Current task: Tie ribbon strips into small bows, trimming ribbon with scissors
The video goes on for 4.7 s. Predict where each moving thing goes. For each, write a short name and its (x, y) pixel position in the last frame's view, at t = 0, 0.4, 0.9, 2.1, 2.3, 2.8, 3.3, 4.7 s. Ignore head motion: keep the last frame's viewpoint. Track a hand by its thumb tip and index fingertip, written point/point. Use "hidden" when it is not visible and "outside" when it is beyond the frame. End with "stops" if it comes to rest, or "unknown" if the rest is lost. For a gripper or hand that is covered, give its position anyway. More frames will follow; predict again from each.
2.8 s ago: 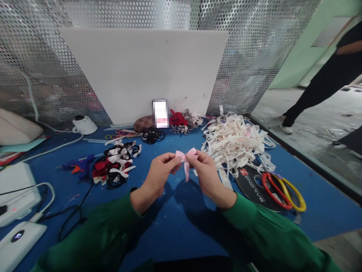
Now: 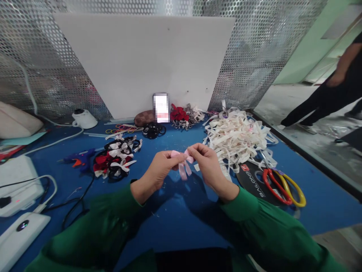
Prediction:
pink ribbon bow: (184, 159) (184, 170) (191, 164) (184, 162) (184, 165) (182, 156) stops
left hand: (190, 155)/(190, 161) (191, 163)/(187, 173) (193, 162)/(193, 168) (191, 160)/(188, 167) (194, 164)/(189, 170) (186, 153)/(183, 159) (187, 153)/(184, 161) (187, 153)/(183, 157)
right hand: (188, 148)/(189, 156) (181, 157)/(181, 159) (189, 150)/(192, 157) (186, 153)/(185, 158) (187, 155)/(186, 162) (184, 152)/(186, 158) stops

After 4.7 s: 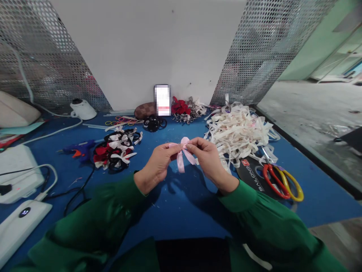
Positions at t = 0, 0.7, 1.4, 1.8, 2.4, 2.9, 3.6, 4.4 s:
left hand: (189, 145)/(183, 150) (186, 143)/(181, 152) (184, 143)/(178, 150) (190, 149)/(186, 158) (187, 142)/(185, 156) (183, 144)/(181, 149) (185, 146)/(183, 148) (188, 148)/(185, 157)
right hand: (185, 145)/(187, 149) (178, 151)/(179, 164) (183, 144)/(183, 155) (186, 144)/(189, 153) (187, 143)/(190, 151) (183, 147)/(187, 156) (185, 145)/(187, 151) (187, 145)/(189, 152)

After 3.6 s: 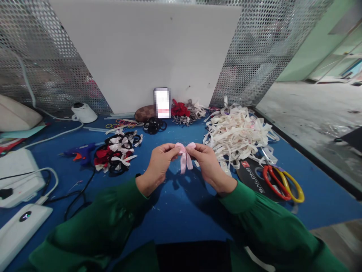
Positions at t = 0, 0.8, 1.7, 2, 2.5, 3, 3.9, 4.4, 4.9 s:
left hand: (185, 148)/(182, 150) (188, 150)/(185, 159) (184, 146)/(182, 152) (181, 142)/(182, 150) (180, 146)/(177, 147) (180, 140)/(181, 149) (186, 148)/(183, 152) (190, 153)/(183, 158) (183, 146)/(179, 152)

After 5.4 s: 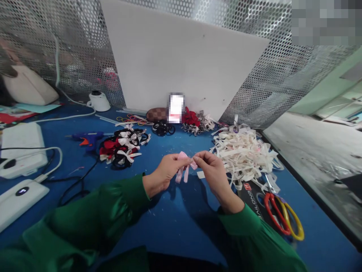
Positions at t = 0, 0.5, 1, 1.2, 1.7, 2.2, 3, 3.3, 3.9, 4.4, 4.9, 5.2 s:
pink ribbon bow: (186, 162) (188, 163) (191, 160) (191, 159) (192, 163) (198, 115) (214, 115) stops
cream printed ribbon strip: hidden hidden hidden hidden hidden hidden hidden hidden (257, 150) (209, 125) (202, 128) (202, 126)
left hand: (196, 159)/(191, 167) (199, 161)/(189, 168) (192, 153)/(189, 159) (190, 149)/(190, 158) (191, 153)/(188, 161) (182, 147)/(183, 157) (195, 158)/(189, 176) (196, 161)/(193, 175) (196, 171)/(193, 178) (194, 144)/(195, 146) (160, 115)/(165, 124) (154, 115)/(159, 119)
right hand: (194, 157)/(195, 162) (197, 154)/(194, 156) (195, 155)/(196, 159) (195, 155)/(196, 159) (194, 158)/(194, 160) (219, 142)/(207, 142) (177, 187)/(176, 186) (223, 157)/(219, 158) (265, 142)/(261, 144) (212, 121)/(212, 127) (213, 129)/(213, 132) (225, 128)/(228, 135)

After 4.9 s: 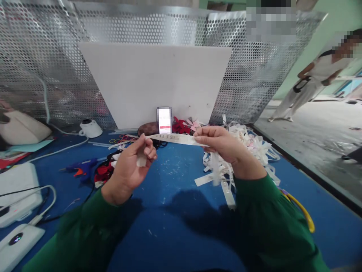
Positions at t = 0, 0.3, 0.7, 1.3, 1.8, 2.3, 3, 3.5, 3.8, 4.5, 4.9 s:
cream printed ribbon strip: (184, 140) (184, 137) (178, 136) (173, 129) (176, 123) (176, 127) (177, 127) (180, 127) (177, 126) (182, 124) (181, 125)
left hand: (144, 135)/(149, 143) (139, 135)/(143, 139) (130, 132)/(131, 135) (126, 132)/(127, 134) (128, 132)/(128, 137) (125, 133)/(119, 143) (137, 134)/(130, 125) (127, 130)/(124, 132) (123, 130)/(121, 131) (124, 130)/(123, 131) (125, 131)/(124, 131)
right hand: (193, 139)/(196, 141) (206, 135)/(211, 140) (205, 139)/(212, 144) (212, 126)/(219, 133) (233, 113)/(234, 121) (230, 117)/(231, 123) (238, 113)/(242, 124) (241, 119)/(243, 122) (241, 119)/(242, 118) (247, 115)/(248, 112) (245, 113)/(248, 110)

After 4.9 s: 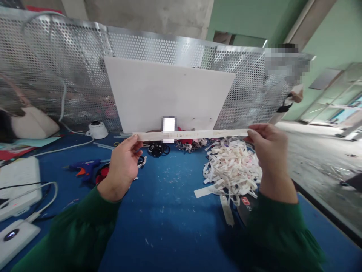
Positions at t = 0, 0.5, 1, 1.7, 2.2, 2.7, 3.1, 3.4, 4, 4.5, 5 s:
cream printed ribbon strip: (189, 135) (190, 141) (192, 144) (196, 156) (180, 165) (177, 162) (173, 163) (175, 155) (199, 146) (197, 147) (189, 157)
left hand: (137, 136)/(136, 136) (139, 137)/(139, 138) (142, 136)/(144, 137) (143, 139)/(139, 132) (182, 162)/(180, 171) (180, 159)/(175, 168) (178, 157)/(178, 159) (179, 162)/(178, 152) (166, 155)/(166, 161) (165, 156)/(158, 163) (151, 157)/(150, 162)
right hand: (247, 130)/(250, 128) (247, 131)/(248, 128) (250, 131)/(250, 127) (241, 131)/(241, 127) (189, 155)/(186, 153) (187, 159)/(192, 158) (187, 162)/(181, 157) (211, 141)/(211, 145) (254, 130)/(257, 133) (253, 130)/(255, 132) (232, 134)/(234, 138)

